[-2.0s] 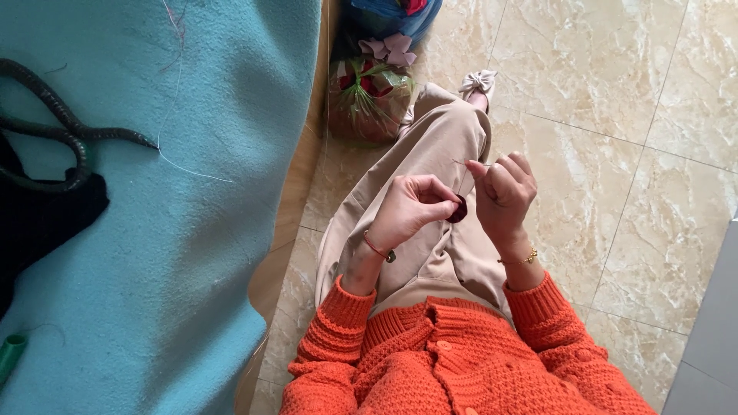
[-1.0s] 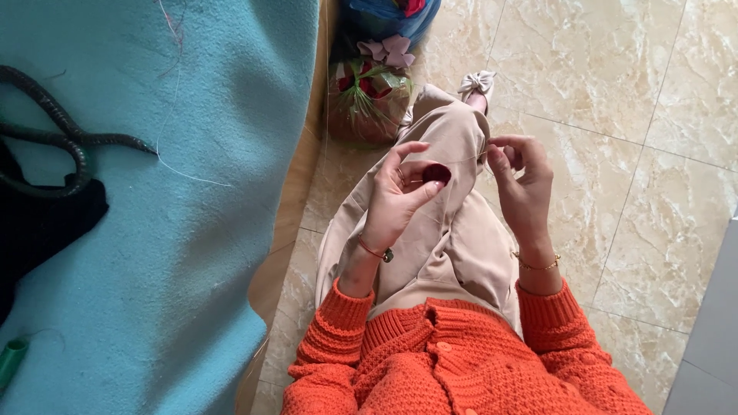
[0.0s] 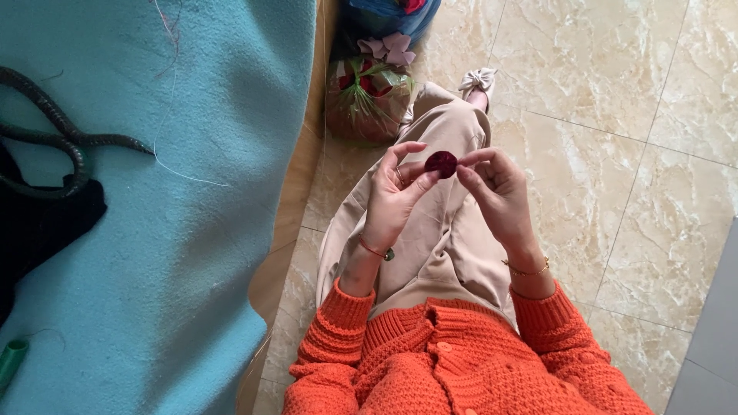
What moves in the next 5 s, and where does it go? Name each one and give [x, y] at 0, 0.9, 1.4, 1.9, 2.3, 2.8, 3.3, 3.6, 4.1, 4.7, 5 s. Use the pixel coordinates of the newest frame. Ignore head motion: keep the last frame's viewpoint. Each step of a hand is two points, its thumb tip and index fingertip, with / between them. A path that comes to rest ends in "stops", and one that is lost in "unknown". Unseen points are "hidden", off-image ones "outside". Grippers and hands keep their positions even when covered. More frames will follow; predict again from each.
small burgundy fabric flower: [441, 165] [430, 162] [437, 164] [438, 171] [446, 172] [419, 153] [416, 151] [415, 151] [423, 152] [430, 155] [431, 157]
sewing needle with thread: [458, 165] [443, 172] [448, 174] [463, 166] [473, 160] [486, 153] [477, 150] [470, 169] [443, 171] stops
left hand: [438, 175]/[423, 143] [433, 170]/[425, 143] [440, 177]/[451, 166] [444, 185]/[454, 174] [444, 179]/[449, 161] [421, 160]/[406, 135] [417, 158]/[411, 137] [415, 158]/[404, 134] [420, 159]/[417, 134] [427, 162]/[423, 141] [431, 165]/[425, 141]
right hand: [457, 168]/[461, 156] [451, 175]/[441, 167] [460, 180]/[444, 174] [452, 183]/[445, 194] [454, 185]/[447, 196] [494, 149]/[491, 147] [475, 162]/[477, 149] [476, 166]/[477, 162] [446, 181]/[449, 171] [444, 176]/[441, 172] [447, 176]/[444, 174]

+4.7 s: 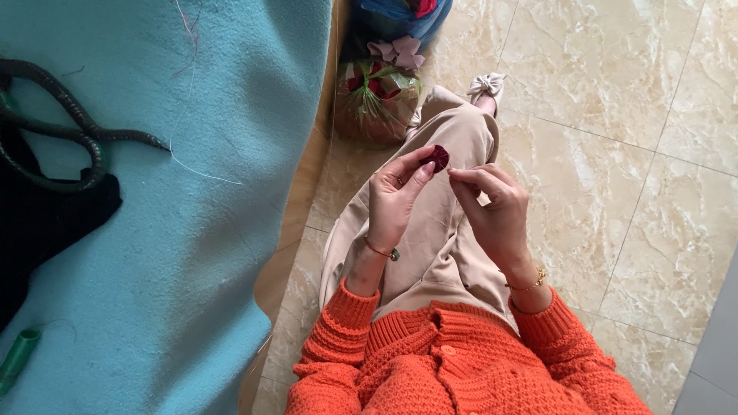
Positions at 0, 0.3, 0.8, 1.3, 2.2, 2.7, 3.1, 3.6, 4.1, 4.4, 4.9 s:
small burgundy fabric flower: [436, 159] [437, 161] [445, 164] [451, 166] [452, 167] [440, 168] [447, 167] [409, 156] [424, 163] [403, 154] [394, 152]
sewing needle with thread: [447, 169] [449, 171] [451, 171] [456, 173] hidden hidden hidden hidden hidden [434, 190] [434, 190]
left hand: [433, 166]/[429, 145] [437, 169]/[431, 145] [437, 168]/[437, 154] [446, 172]/[441, 158] [443, 171]/[435, 161] [429, 165]/[418, 161] [443, 177]/[429, 160] [410, 163]/[390, 148] [429, 166]/[407, 145] [407, 158]/[383, 141] [396, 155]/[369, 140]
right hand: [450, 180]/[447, 176] [453, 180]/[449, 178] [454, 178]/[450, 177] [459, 177]/[471, 165] [455, 182]/[449, 177] [448, 204]/[449, 208] [474, 183]/[481, 179] [547, 147]/[549, 152] [439, 179]/[434, 151] [470, 171]/[460, 168] [476, 168]/[469, 160]

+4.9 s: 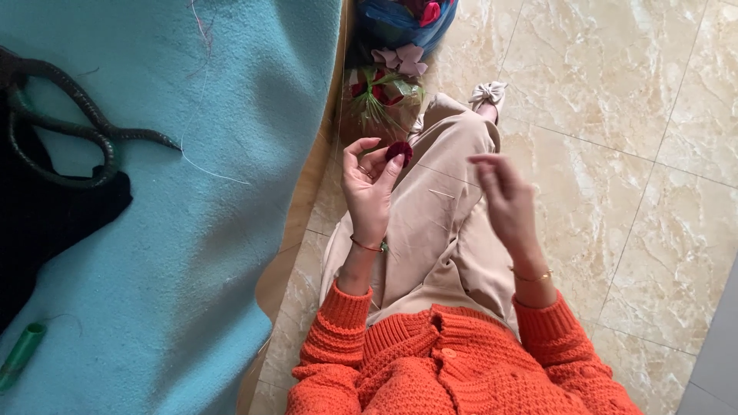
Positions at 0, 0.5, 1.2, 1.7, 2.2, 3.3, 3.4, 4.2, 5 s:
small burgundy fabric flower: [399, 153] [392, 149] [434, 171] [426, 163] [421, 160] [434, 164] [434, 164] [438, 167] [432, 165]
left hand: [401, 156]/[374, 141] [396, 154]/[368, 137] [440, 176]/[425, 135] [426, 166]/[423, 144] [419, 162]/[420, 144] [431, 170]/[431, 158] [431, 170]/[431, 158] [447, 180]/[424, 145] [434, 172]/[428, 148]
right hand: [479, 171]/[473, 163] [462, 167]/[466, 161] [450, 164]/[451, 162] [441, 187]/[430, 181] [452, 203]/[437, 205] [434, 194]/[449, 219] [434, 194]/[451, 220] [447, 173]/[444, 164] [461, 170]/[458, 176]

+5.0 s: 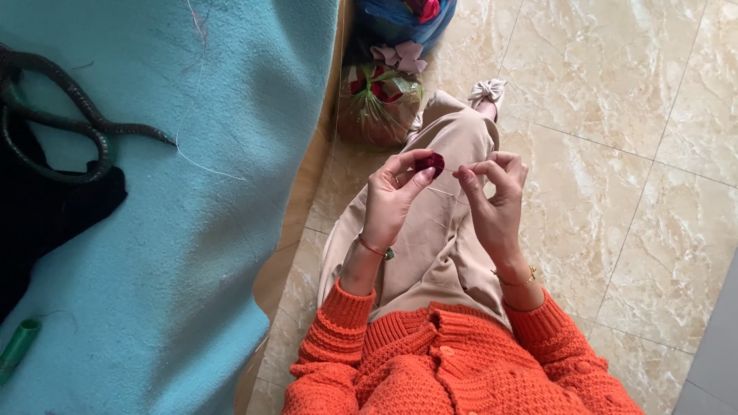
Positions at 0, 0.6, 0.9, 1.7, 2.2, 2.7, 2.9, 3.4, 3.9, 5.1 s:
small burgundy fabric flower: [430, 165] [429, 164] [422, 160] [421, 156] [416, 155] [431, 161] [437, 163] [439, 163] [443, 165] [448, 168]
sewing needle with thread: [441, 191] [441, 191] [441, 191] hidden hidden [448, 175] [447, 176] [449, 175] [452, 176] [456, 176]
left hand: [432, 171]/[426, 148] [429, 168]/[418, 144] [422, 164]/[412, 144] [423, 163]/[414, 140] [414, 159]/[405, 137] [428, 165]/[425, 147] [429, 166]/[427, 150] [430, 165]/[429, 150] [434, 169]/[432, 159] [444, 177]/[442, 167]
right hand: [459, 169]/[457, 175] [463, 166]/[457, 173] [504, 152]/[487, 165] [433, 204]/[438, 194] [437, 204]/[443, 199] [447, 185]/[450, 178] [447, 183]/[452, 178] [444, 181]/[448, 177] [447, 181]/[449, 178] [450, 179]/[453, 178]

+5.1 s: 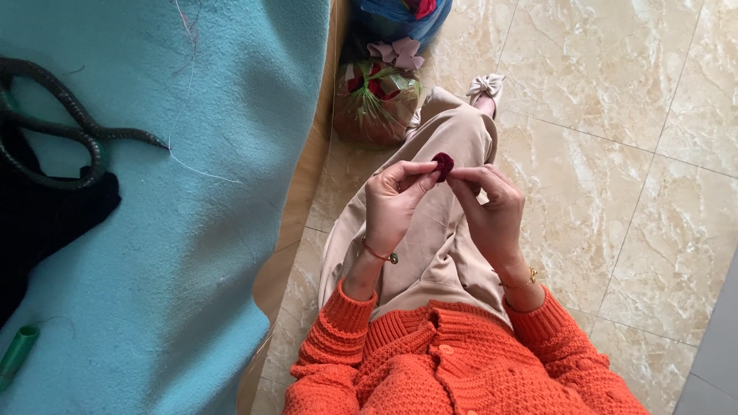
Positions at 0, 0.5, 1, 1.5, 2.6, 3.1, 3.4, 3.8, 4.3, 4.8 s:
left hand: [439, 175]/[436, 165] [439, 175]/[436, 164] [444, 175]/[439, 164] [442, 176]/[435, 156] [439, 176]/[434, 160] [447, 179]/[442, 166] [448, 179]/[441, 169] [453, 180]/[447, 173] [455, 183]/[437, 169] [437, 178]/[435, 168]
right hand: [445, 177]/[447, 176] [446, 176]/[448, 175] [450, 176]/[450, 173] [448, 179]/[447, 177] [450, 182]/[447, 181] [451, 180]/[450, 181] [452, 179]/[453, 179] [462, 178]/[472, 165] [467, 173]/[478, 161] [449, 185]/[451, 180]

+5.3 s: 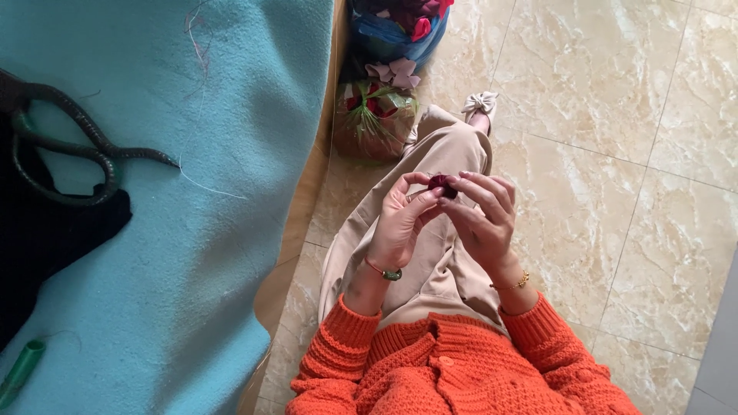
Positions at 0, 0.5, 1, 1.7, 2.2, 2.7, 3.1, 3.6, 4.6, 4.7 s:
small burgundy fabric flower: [443, 187] [407, 168] [421, 175] [404, 172] [404, 173] [407, 170] [396, 165] [399, 171] [414, 170] [413, 169]
left hand: [437, 190]/[425, 179] [405, 180]/[389, 167] [421, 179]/[402, 162] [411, 174]/[392, 157] [412, 176]/[394, 156] [413, 173]/[394, 154] [402, 168]/[382, 150] [405, 169]/[389, 150] [418, 179]/[411, 159] [415, 177]/[409, 158]
right hand: [441, 204]/[438, 202] [604, 160]/[603, 159] [439, 183]/[428, 166] [454, 177]/[452, 170] [509, 166]/[503, 177] [442, 188]/[439, 189] [494, 175]/[485, 182] [479, 175]/[476, 185] [435, 197]/[423, 185] [437, 200]/[425, 188]

